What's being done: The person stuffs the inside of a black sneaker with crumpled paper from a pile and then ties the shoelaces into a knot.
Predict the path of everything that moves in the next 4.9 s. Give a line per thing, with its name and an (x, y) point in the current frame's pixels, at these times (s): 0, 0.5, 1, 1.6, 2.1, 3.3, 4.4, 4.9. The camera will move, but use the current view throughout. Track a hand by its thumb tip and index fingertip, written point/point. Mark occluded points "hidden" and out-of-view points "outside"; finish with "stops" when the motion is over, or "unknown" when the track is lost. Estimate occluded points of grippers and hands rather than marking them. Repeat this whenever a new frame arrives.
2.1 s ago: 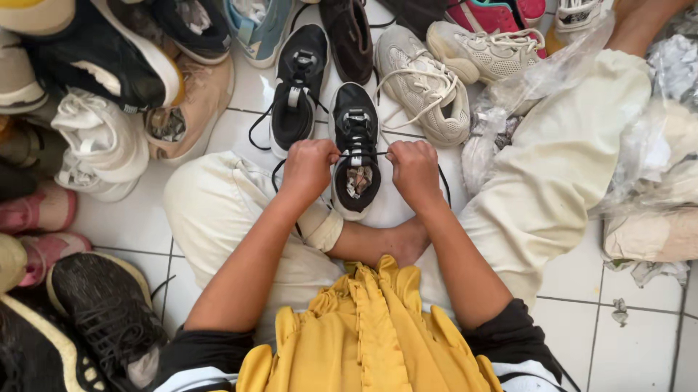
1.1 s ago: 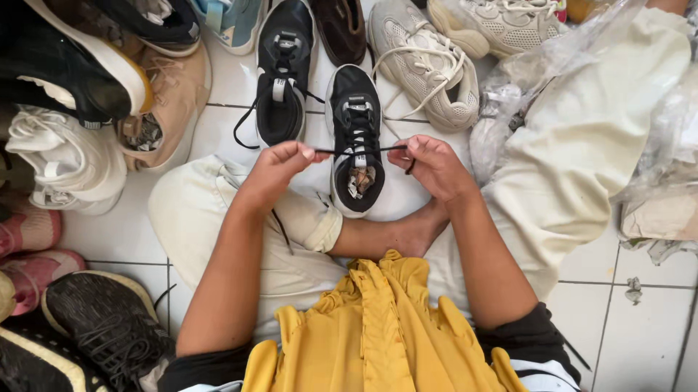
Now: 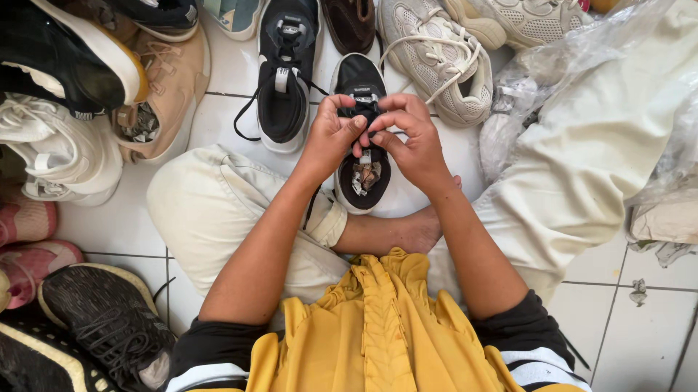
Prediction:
left hand: (364, 116)/(354, 102) (363, 131)/(353, 102) (361, 132)/(361, 125) (332, 136)/(318, 141) (337, 143)/(338, 141) (306, 148)/(307, 147) (314, 133)/(306, 111) (337, 152)/(334, 168)
right hand: (370, 133)/(371, 128) (368, 123)/(374, 116) (378, 130)/(382, 142) (399, 131)/(394, 123) (398, 143)/(397, 137) (428, 128)/(430, 127) (430, 130)/(434, 122) (393, 127)/(387, 135)

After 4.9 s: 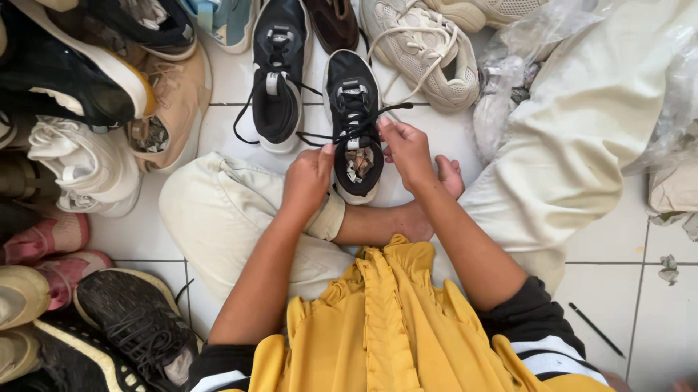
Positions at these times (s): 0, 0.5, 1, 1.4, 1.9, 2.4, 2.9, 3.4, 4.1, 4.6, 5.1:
left hand: (330, 146)/(331, 163) (348, 130)/(352, 130) (355, 122)/(344, 99) (363, 123)/(363, 128) (356, 123)/(360, 123) (350, 138)/(319, 97) (351, 137)/(345, 133) (367, 144)/(353, 136) (353, 144)/(351, 150) (355, 153)/(351, 161) (351, 143)/(343, 145)
right hand: (383, 118)/(380, 127) (377, 105)/(382, 108) (372, 108)/(383, 95) (338, 108)/(348, 101) (358, 123)/(365, 119) (359, 120)/(358, 112) (365, 125)/(361, 127) (369, 127)/(366, 133) (370, 129)/(360, 124) (365, 122)/(365, 118) (381, 119)/(381, 114)

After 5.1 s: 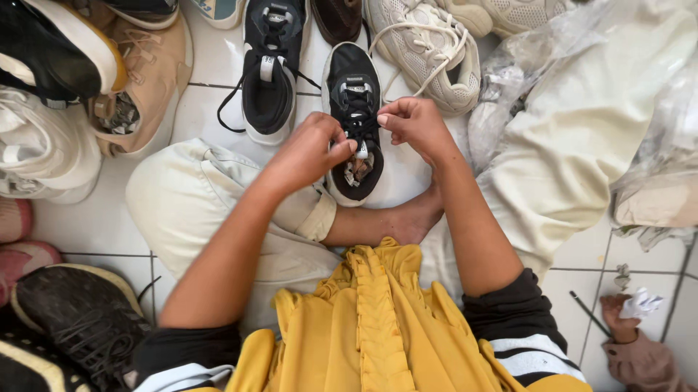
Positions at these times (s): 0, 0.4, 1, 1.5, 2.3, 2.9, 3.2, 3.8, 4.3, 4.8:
left hand: (352, 145)/(342, 145) (350, 116)/(347, 110) (356, 107)/(350, 104) (360, 105)/(352, 104) (352, 102)/(347, 100) (352, 100)/(350, 113) (356, 95)/(355, 108) (338, 115)/(336, 127) (341, 110)/(334, 117) (338, 98)/(328, 105)
right hand: (381, 120)/(381, 115) (368, 105)/(369, 87) (358, 107)/(354, 91) (359, 108)/(356, 100) (368, 107)/(367, 106) (368, 107)/(366, 106) (371, 107)/(369, 105) (368, 100)/(359, 91) (376, 118)/(368, 95) (379, 129)/(378, 116)

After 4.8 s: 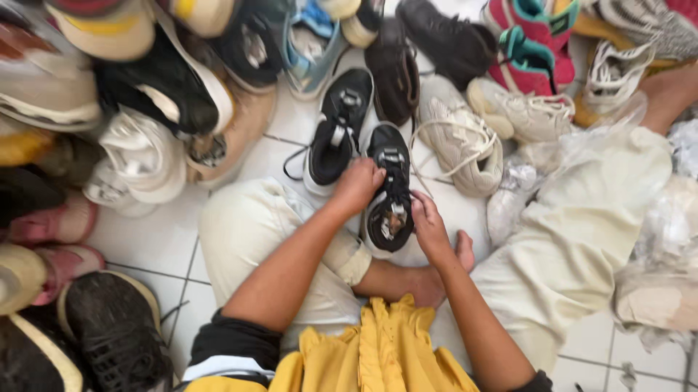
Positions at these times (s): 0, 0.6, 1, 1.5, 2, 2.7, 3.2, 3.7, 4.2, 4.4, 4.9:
black sneaker with white sole: (387, 187) (399, 197) (457, 118) outside outside hidden hidden hidden hidden hidden hidden
black sneaker with white sole: (339, 128) (339, 128) (332, 131) (340, 126) (344, 124) (346, 137) (387, 184) (393, 196) (394, 190) (393, 193) (414, 199)
left hand: (385, 170)/(374, 175) (381, 185)/(377, 189) (340, 149)/(335, 131) (343, 149)/(334, 139) (342, 156)/(339, 145) (344, 158)/(331, 146) (385, 208)/(374, 198) (385, 215)/(381, 199) (386, 215)/(389, 203) (388, 217)/(389, 203) (389, 222)/(406, 198)
right hand: (416, 199)/(414, 189) (415, 222)/(416, 215) (487, 170)/(480, 193) outside outside (452, 218)/(447, 213) (420, 229)/(423, 204) (420, 223)/(418, 197) (419, 222)/(415, 215) (406, 216)/(403, 210) (426, 199)/(427, 201)

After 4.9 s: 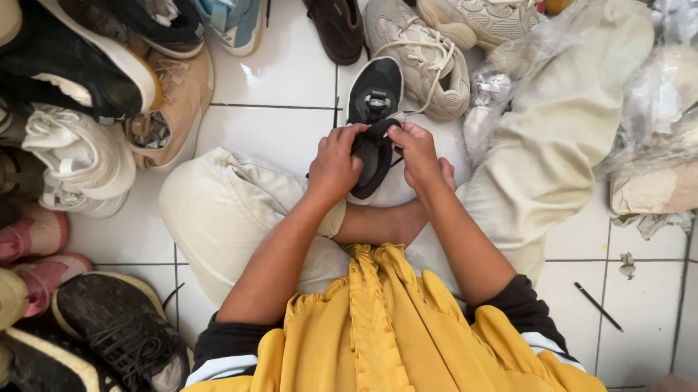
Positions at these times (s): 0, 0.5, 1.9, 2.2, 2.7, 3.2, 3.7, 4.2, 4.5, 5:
black sneaker with white sole: (371, 128) (367, 130) (367, 135) (369, 135) (367, 135) (366, 134) (365, 130) (347, 129) (336, 124) (343, 131)
crumpled white paper wad: (661, 105) (661, 105) (661, 105) (661, 105) (661, 105) (654, 90) (486, 164) (358, 163) (350, 157) (353, 167)
clear plastic bag of crumpled paper: (661, 98) (661, 98) (661, 98) outside outside outside stops
left hand: (350, 159)/(362, 130) (364, 140)/(361, 130) (358, 146)/(356, 130) (358, 147)/(357, 130) (359, 145)/(353, 133) (359, 144)/(357, 124) (366, 130)/(367, 117) (356, 133)/(359, 122) (349, 131)/(351, 122) (355, 136)/(355, 128)
right hand: (386, 126)/(389, 129) (380, 128)/(384, 129) (657, 108)/outside (638, 112)/(674, 93) outside (638, 111)/(665, 82) (490, 187)/(501, 162) (378, 172)/(377, 162) (367, 152)/(362, 145) (360, 169)/(369, 117)

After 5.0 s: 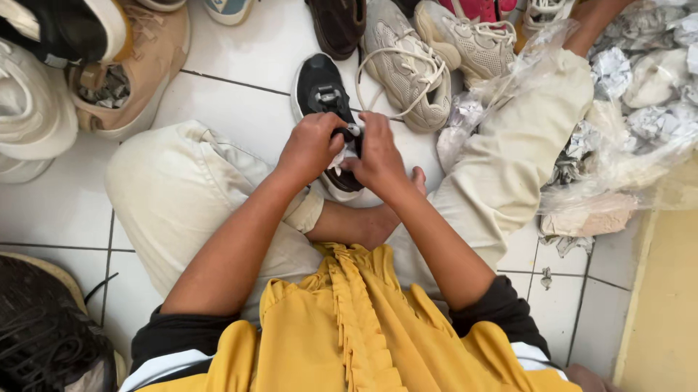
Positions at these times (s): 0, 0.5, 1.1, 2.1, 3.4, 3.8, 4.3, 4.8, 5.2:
black sneaker with white sole: (330, 126) (338, 112) (342, 128) (342, 126) (325, 124) (320, 123) (321, 124) (325, 123) (324, 118)
crumpled cream paper wad: (606, 122) (606, 122) (606, 122) (594, 132) hidden (346, 163) (340, 160) (342, 165) hidden
clear plastic bag of crumpled paper: (630, 128) (630, 128) (646, 140) (661, 131) (594, 124) stops
left hand: (341, 134)/(342, 125) (339, 128)/(341, 119) (339, 144)/(342, 126) (334, 144)/(337, 128) (347, 131)/(336, 129) (341, 126)/(332, 124) (346, 134)/(333, 133) (337, 138)/(335, 129) (341, 155)/(334, 130)
right hand: (342, 167)/(360, 117) (338, 122)/(349, 114) (586, 151)/(587, 145) (591, 119)/(607, 126) (353, 141)/(353, 152) (361, 175)/(355, 143) (345, 156)/(350, 126) (344, 155)/(356, 134) (346, 156)/(357, 127)

